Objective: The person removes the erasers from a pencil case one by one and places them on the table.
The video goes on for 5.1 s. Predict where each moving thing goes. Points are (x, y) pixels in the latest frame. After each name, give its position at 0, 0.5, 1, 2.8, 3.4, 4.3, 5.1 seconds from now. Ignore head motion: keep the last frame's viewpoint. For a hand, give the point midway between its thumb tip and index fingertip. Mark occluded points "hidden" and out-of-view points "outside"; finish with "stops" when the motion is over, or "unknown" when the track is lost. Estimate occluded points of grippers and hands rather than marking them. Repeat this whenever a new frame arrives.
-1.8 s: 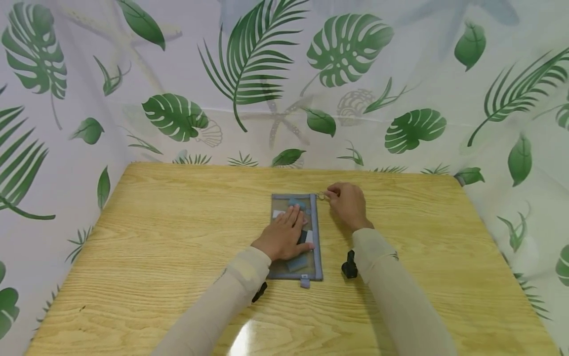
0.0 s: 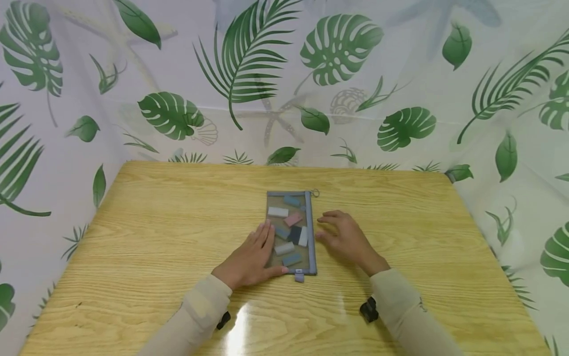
white eraser: (303, 235) (303, 235) (303, 235) (303, 236) (304, 236) (329, 221) (358, 214)
right hand: (322, 224) (320, 228) (319, 227) (314, 232) (316, 231) (335, 219) (361, 212)

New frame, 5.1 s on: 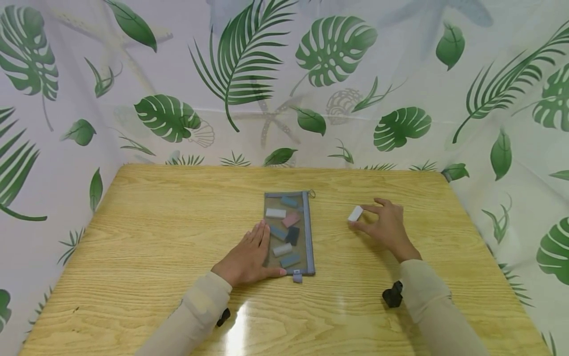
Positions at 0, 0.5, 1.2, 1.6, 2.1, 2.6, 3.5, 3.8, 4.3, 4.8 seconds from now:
right hand: (358, 212) (364, 213) (365, 215) (365, 215) (365, 216) (365, 214) (332, 223) (324, 231) (318, 241) (315, 245)

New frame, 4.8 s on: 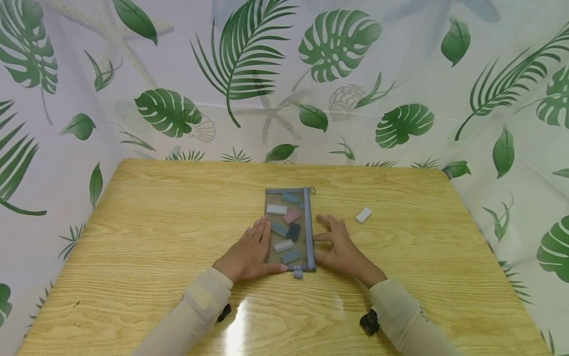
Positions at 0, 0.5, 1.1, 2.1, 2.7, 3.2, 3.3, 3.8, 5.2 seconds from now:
blue eraser: (291, 256) (291, 256) (291, 256) (291, 256) (290, 256) (294, 255) (296, 253) (302, 249) (336, 224)
right hand: (316, 242) (313, 245) (310, 249) (308, 250) (306, 249) (310, 246) (312, 245) (319, 241) (348, 221)

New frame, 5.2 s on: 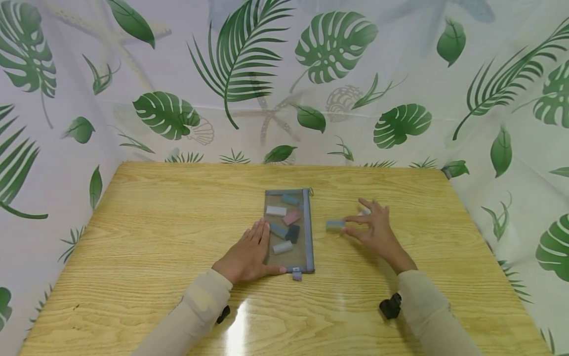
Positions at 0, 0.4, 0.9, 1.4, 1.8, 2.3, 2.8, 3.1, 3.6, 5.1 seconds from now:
blue eraser: (335, 224) (339, 217) (342, 214) stops
right hand: (347, 222) (350, 216) (352, 213) (353, 210) (353, 210) (353, 210) (353, 211) (354, 211) (354, 209) (322, 219)

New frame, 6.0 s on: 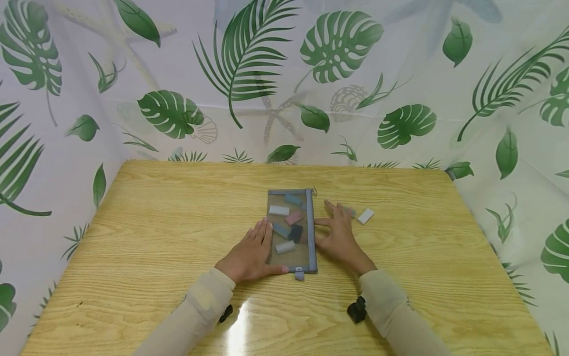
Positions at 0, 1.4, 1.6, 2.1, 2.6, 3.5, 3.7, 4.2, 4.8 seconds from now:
black eraser: (295, 233) (295, 233) (295, 233) (295, 233) (295, 233) (303, 230) (306, 229) (321, 223) (333, 221)
right hand: (317, 225) (310, 229) (309, 229) (308, 229) (309, 229) (316, 227) (320, 224) (330, 221) (341, 219)

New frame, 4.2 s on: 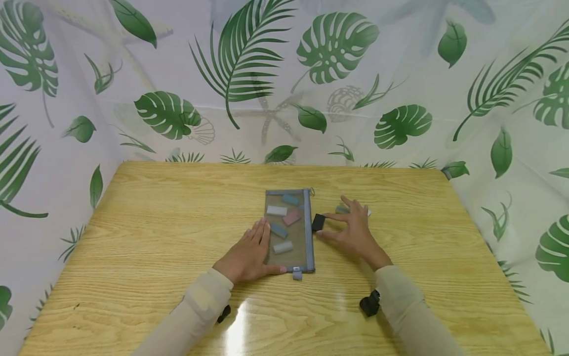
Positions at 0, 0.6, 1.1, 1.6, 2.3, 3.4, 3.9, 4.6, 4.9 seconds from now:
black eraser: (318, 222) (330, 220) (337, 221) (340, 223) stops
right hand: (327, 221) (338, 219) (344, 220) (348, 221) (349, 222) (349, 223) (348, 222) (335, 220) (327, 224)

